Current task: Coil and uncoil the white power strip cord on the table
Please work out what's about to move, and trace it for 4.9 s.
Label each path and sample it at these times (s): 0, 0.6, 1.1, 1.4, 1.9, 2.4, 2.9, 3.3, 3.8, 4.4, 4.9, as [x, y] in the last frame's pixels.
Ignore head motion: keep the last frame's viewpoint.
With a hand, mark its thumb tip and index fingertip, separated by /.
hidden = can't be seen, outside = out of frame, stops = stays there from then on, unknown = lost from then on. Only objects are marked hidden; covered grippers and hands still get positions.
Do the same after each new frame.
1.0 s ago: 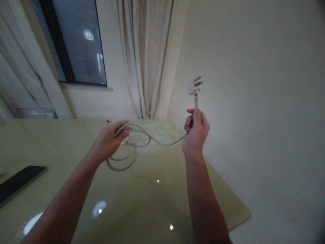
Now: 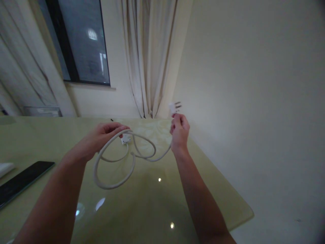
white power strip with cord: [135, 155] [140, 144] [132, 135] [131, 136] [133, 141] [136, 152] [143, 153] [142, 144] [135, 141] [156, 115] [160, 136]
left hand: [129, 126]/[129, 132] [118, 133]/[114, 140] [100, 107]/[103, 99] [105, 108]/[109, 101] [128, 133]/[126, 139] [144, 160]/[134, 157] [145, 136]/[138, 144] [141, 132]/[141, 133] [126, 121]/[128, 121] [82, 113]/[88, 116] [111, 111]/[117, 116]
right hand: [176, 113]/[173, 118] [249, 124]/[235, 120] [226, 116]/[205, 118] [180, 112]/[172, 125] [168, 115]/[162, 129] [173, 113]/[167, 127] [172, 111]/[166, 126] [159, 120]/[156, 124] [155, 129]/[154, 127] [214, 115]/[208, 121] [218, 115]/[211, 119]

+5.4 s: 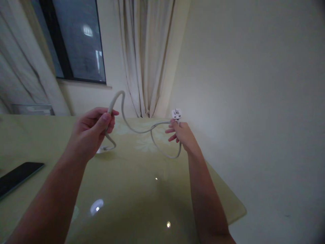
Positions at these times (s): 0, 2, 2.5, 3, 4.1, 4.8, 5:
white power strip with cord: [145, 131] [151, 167] [141, 148] [163, 148] [146, 153] [131, 154] [121, 157]
left hand: [114, 114]/[117, 115] [159, 161]/[149, 171] [120, 148]/[120, 140] [133, 148]/[127, 138] [94, 139]/[95, 142] [129, 158]/[130, 164] [111, 153]/[115, 154]
right hand: [169, 118]/[169, 126] [158, 159]/[158, 164] [156, 154]/[156, 155] [164, 154]/[161, 157] [166, 152]/[165, 156] [137, 166]/[137, 169] [142, 168]/[144, 173]

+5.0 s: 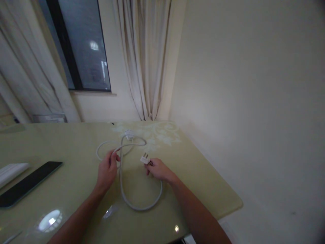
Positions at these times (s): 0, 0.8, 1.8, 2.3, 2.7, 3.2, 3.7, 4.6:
white power strip with cord: [125, 156] [133, 154] [124, 165] [128, 149] [137, 152] [133, 155] [132, 151] [128, 147]
left hand: [116, 152]/[120, 154] [124, 159]/[128, 154] [92, 150]/[94, 147] [103, 152]/[103, 147] [124, 162]/[124, 148] [127, 161]/[126, 166] [114, 157]/[120, 152] [111, 142]/[119, 151]
right hand: [144, 166]/[146, 170] [154, 147]/[155, 155] [137, 168]/[141, 167] [154, 148]/[154, 155] [161, 148]/[160, 152] [157, 146]/[156, 151] [164, 143]/[163, 147] [139, 145]/[143, 145]

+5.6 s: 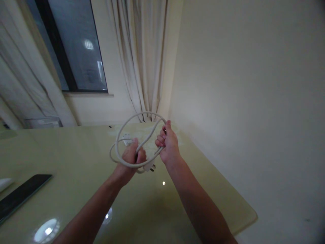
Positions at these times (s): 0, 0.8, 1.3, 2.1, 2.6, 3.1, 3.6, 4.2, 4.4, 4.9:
white power strip with cord: [141, 143] [142, 155] [140, 149] [135, 147] [131, 148] [137, 151] [133, 144] [144, 146] [142, 145] [141, 150]
left hand: [137, 136]/[137, 162] [135, 140]/[135, 146] [127, 140]/[118, 146] [120, 130]/[122, 137] [110, 123]/[116, 138] [124, 131]/[119, 147] [85, 118]/[84, 125] [137, 137]/[141, 139] [136, 136]/[137, 149] [128, 130]/[134, 144]
right hand: [167, 115]/[164, 130] [157, 120]/[155, 130] [169, 112]/[162, 123] [164, 117]/[159, 125] [153, 130]/[153, 138] [144, 137]/[148, 134] [163, 121]/[156, 125] [153, 125]/[147, 133] [167, 115]/[160, 123] [154, 124]/[156, 133]

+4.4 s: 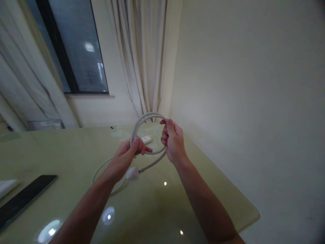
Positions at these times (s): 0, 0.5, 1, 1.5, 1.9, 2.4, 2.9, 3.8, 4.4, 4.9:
white power strip with cord: [145, 146] [144, 150] [140, 146] [150, 139] [138, 144] [141, 146] [140, 163] [140, 155] [140, 148] [156, 138]
left hand: [139, 136]/[140, 150] [131, 131]/[137, 144] [160, 153]/[176, 163] [155, 152]/[156, 154] [128, 138]/[127, 127] [136, 139]/[138, 144] [145, 148]/[139, 141] [137, 136]/[133, 148] [106, 129]/[128, 147] [149, 151]/[143, 159]
right hand: [168, 116]/[161, 124] [156, 124]/[158, 134] [176, 116]/[173, 128] [190, 110]/[186, 127] [164, 118]/[168, 130] [155, 126]/[159, 117] [147, 147]/[145, 146] [143, 139]/[146, 142] [158, 121]/[156, 131] [197, 108]/[187, 121]

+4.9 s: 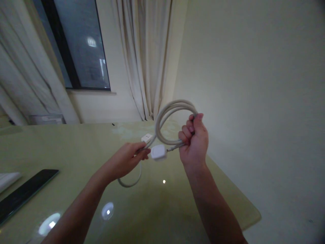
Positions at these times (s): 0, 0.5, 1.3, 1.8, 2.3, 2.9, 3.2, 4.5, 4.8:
white power strip with cord: [160, 136] [161, 135] [148, 134] [155, 137] [162, 140] [157, 146] [158, 145] [105, 150] [66, 197]
left hand: [152, 149]/[146, 157] [138, 131]/[138, 144] [63, 138]/[93, 158] [116, 118]/[125, 130] [144, 135]/[152, 147] [151, 145]/[157, 146] [155, 150]/[157, 132] unknown
right hand: [204, 107]/[193, 119] [196, 108]/[186, 120] [177, 114]/[174, 117] [186, 113]/[183, 123] [189, 113]/[185, 121] [174, 115]/[170, 123] [173, 116]/[168, 123] [125, 198]/[126, 197] [155, 171]/[160, 169]

